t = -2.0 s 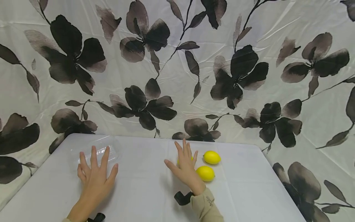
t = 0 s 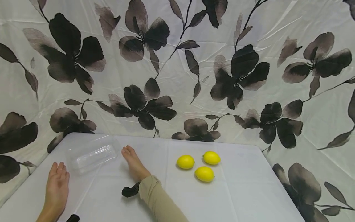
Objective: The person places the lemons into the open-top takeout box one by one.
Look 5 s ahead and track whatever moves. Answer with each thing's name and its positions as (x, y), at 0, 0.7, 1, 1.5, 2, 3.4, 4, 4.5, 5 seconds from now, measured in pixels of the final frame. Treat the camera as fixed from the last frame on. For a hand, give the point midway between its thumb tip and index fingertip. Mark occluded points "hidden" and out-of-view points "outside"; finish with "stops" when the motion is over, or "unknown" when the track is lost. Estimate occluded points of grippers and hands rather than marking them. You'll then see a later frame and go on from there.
clear plastic takeout box: (93, 154) (93, 154) (94, 154) (98, 157) (104, 159) (137, 169) (149, 173) (155, 175) (159, 176)
left hand: (54, 165) (62, 164) (64, 163) (67, 163) (73, 162) (112, 151) (133, 151) (145, 153) (146, 153)
right hand: (121, 147) (116, 151) (117, 152) (119, 156) (125, 160) (150, 176) (157, 186) (152, 192) (151, 198)

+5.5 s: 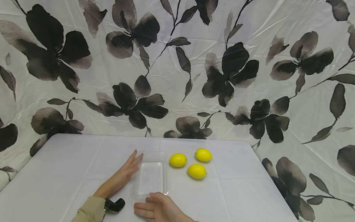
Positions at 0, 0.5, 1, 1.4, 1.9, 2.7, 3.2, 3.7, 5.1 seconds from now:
right hand: (143, 198) (140, 195) (138, 196) (144, 188) (173, 162) (195, 158) (186, 166) (181, 170) (185, 167)

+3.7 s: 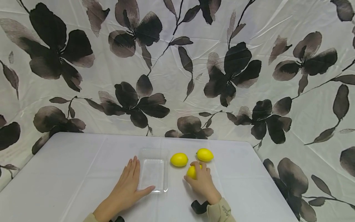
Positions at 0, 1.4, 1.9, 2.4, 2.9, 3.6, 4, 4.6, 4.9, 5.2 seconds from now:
yellow lemon: (195, 172) (193, 171) (191, 163) (180, 153) (164, 149) (150, 158) (149, 160) stops
right hand: (182, 170) (186, 167) (184, 161) (173, 151) (157, 147) (143, 158) stops

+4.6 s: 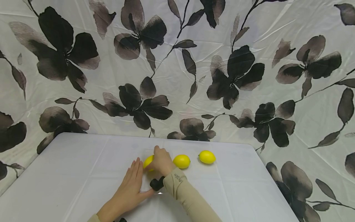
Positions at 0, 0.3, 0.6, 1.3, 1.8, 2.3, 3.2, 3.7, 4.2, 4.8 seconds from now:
right hand: (145, 161) (146, 159) (147, 160) (149, 160) (152, 157) (167, 144) (175, 157) (175, 161) (174, 162) (173, 158)

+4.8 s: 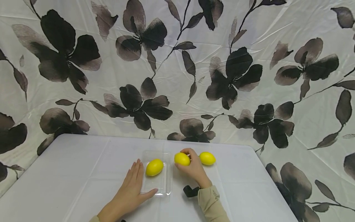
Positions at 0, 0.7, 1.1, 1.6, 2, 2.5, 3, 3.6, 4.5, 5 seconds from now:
yellow lemon: (183, 160) (169, 163) (164, 164) (162, 166) (160, 169) (161, 172) stops
right hand: (173, 157) (161, 161) (156, 164) (155, 165) (153, 168) (152, 171) (154, 169) (154, 167) (163, 156) (185, 146)

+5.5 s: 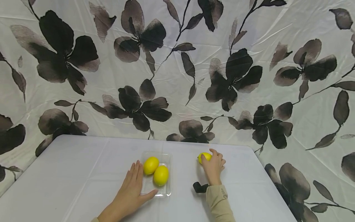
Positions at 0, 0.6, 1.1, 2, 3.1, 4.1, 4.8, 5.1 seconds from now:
yellow lemon: (206, 158) (201, 158) (195, 160) (191, 159) (176, 154) (153, 175) (150, 180) (150, 180)
right hand: (201, 151) (193, 154) (187, 155) (184, 156) (169, 151) (145, 174) (144, 179) (143, 178)

